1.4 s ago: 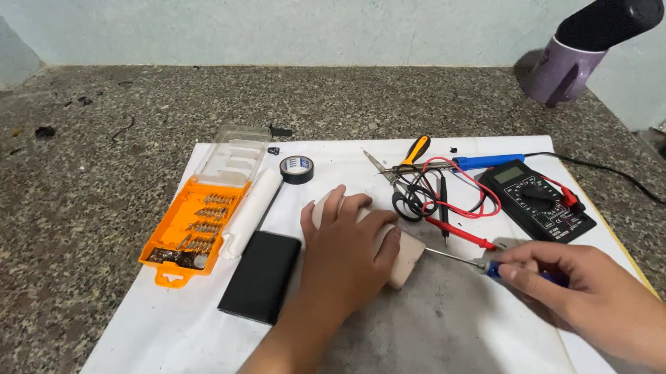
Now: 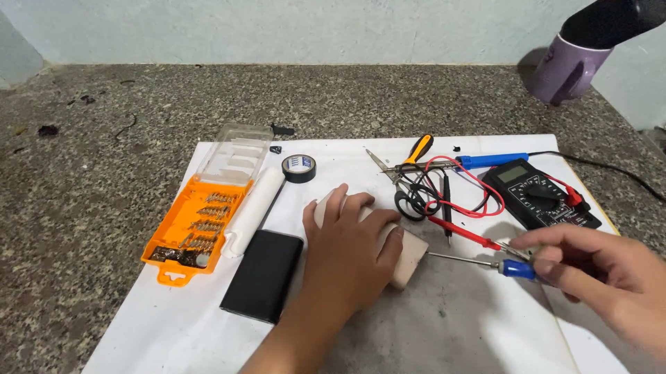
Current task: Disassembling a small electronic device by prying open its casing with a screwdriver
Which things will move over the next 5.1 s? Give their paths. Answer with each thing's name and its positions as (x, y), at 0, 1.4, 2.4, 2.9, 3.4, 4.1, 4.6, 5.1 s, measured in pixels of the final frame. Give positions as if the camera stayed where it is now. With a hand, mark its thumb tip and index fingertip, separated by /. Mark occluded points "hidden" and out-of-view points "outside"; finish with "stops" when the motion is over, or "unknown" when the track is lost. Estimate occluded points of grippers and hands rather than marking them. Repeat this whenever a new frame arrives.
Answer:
right hand: (535, 263)/(512, 248) (510, 275)/(495, 253) (526, 261)/(521, 258) (520, 265)/(515, 262) (531, 262)/(529, 269) (533, 259)/(530, 273) (529, 263)/(520, 262) (526, 263)/(514, 256)

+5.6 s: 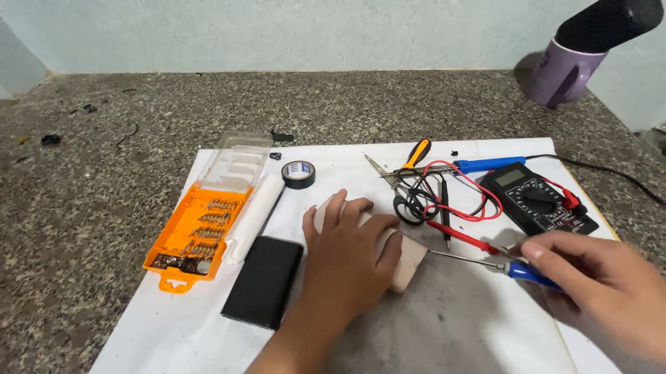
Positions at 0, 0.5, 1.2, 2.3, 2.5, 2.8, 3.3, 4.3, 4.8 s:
right hand: (528, 247)/(511, 265) (510, 269)/(504, 269) (529, 249)/(511, 259) (509, 278)/(510, 273) (496, 292)/(497, 296) (514, 273)/(491, 266) (520, 261)/(493, 274) (512, 275)/(509, 271) (512, 269)/(531, 306)

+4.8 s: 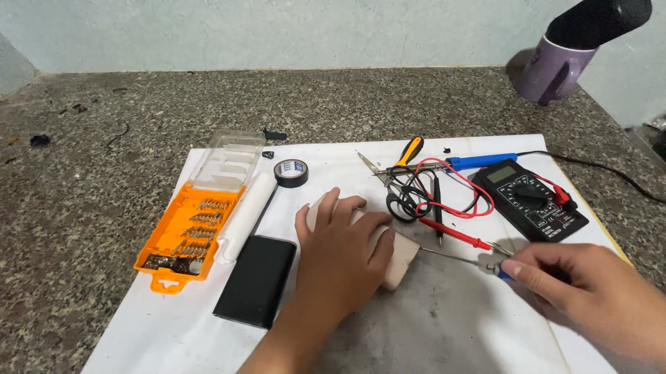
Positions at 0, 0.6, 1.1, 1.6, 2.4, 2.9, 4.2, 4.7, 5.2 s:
blue-handled screwdriver: (498, 269) (498, 269) (497, 269) (499, 271) (498, 273) (498, 266) (501, 257) (501, 241) (501, 250)
rose-gold power bank: (361, 242) (361, 243) (359, 244) (359, 243) (360, 244) (360, 243) (362, 240) (350, 239) (347, 231)
left hand: (389, 235)/(389, 224) (389, 235)/(391, 224) (389, 236)/(390, 222) (388, 234)/(390, 222) (388, 235)/(390, 224) (388, 236)/(390, 225) (385, 289)/(401, 229) (420, 298)/(401, 214) (393, 259)/(399, 219)
right hand: (503, 265)/(523, 302) (507, 270)/(502, 284) (501, 275)/(496, 273) (495, 279)/(508, 299) (505, 287)/(488, 277) (516, 287)/(495, 263) (526, 263)/(512, 257) (529, 253)/(519, 238) (524, 258)/(509, 260)

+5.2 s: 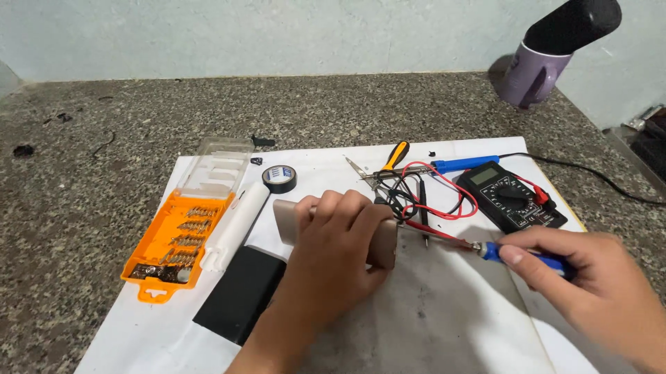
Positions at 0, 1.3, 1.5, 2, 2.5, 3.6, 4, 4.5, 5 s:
blue-handled screwdriver: (486, 249) (472, 262) (472, 257) (472, 258) (480, 270) (469, 285) (468, 287) (470, 287) (466, 308)
left hand: (382, 262)/(386, 222) (378, 265)/(407, 232) (377, 270)/(405, 231) (377, 269)/(402, 224) (374, 272)/(402, 226) (372, 275)/(401, 227) (371, 282)/(402, 226) (373, 277)/(401, 226) (377, 267)/(403, 228)
right hand: (507, 257)/(494, 259) (499, 279)/(478, 275) (486, 281)/(471, 261) (478, 262)/(469, 271) (498, 273)/(485, 275) (483, 290)/(471, 290) (483, 288)/(472, 291) (485, 289)/(472, 293) (478, 300)/(479, 344)

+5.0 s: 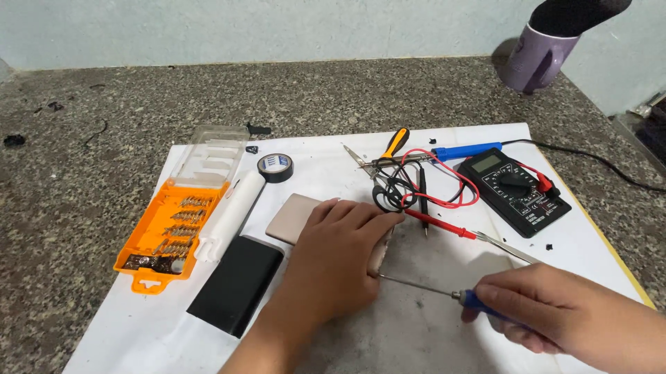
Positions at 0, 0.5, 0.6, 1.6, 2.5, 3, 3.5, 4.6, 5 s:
blue-handled screwdriver: (465, 298) (466, 293) (466, 304) (466, 287) (465, 288) (464, 283) (463, 288) (466, 277) (466, 280)
left hand: (375, 257)/(401, 217) (373, 261)/(401, 215) (373, 256)/(399, 216) (371, 269)/(400, 216) (372, 275)/(401, 216) (372, 264)/(399, 217) (370, 266)/(400, 216) (368, 270)/(400, 215) (374, 257)/(399, 216)
right hand: (478, 290)/(478, 334) (481, 289)/(474, 324) (484, 298)/(475, 336) (486, 268)/(448, 278) (470, 308)/(451, 278) (482, 281)/(447, 262) (484, 281)/(452, 285) (492, 299)/(463, 256) (484, 276)/(456, 263)

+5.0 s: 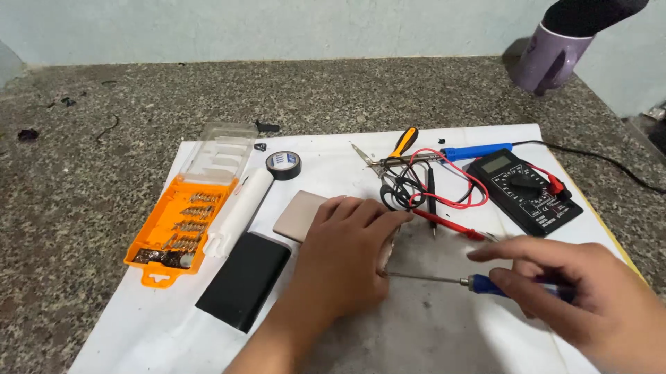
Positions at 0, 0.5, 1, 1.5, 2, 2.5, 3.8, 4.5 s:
right hand: (494, 279)/(465, 264) (490, 287)/(461, 294) (475, 310)/(465, 295) (506, 257)/(491, 258) (487, 279)/(486, 248) (482, 276)/(498, 260) (482, 296)/(481, 290) (483, 295)/(481, 302)

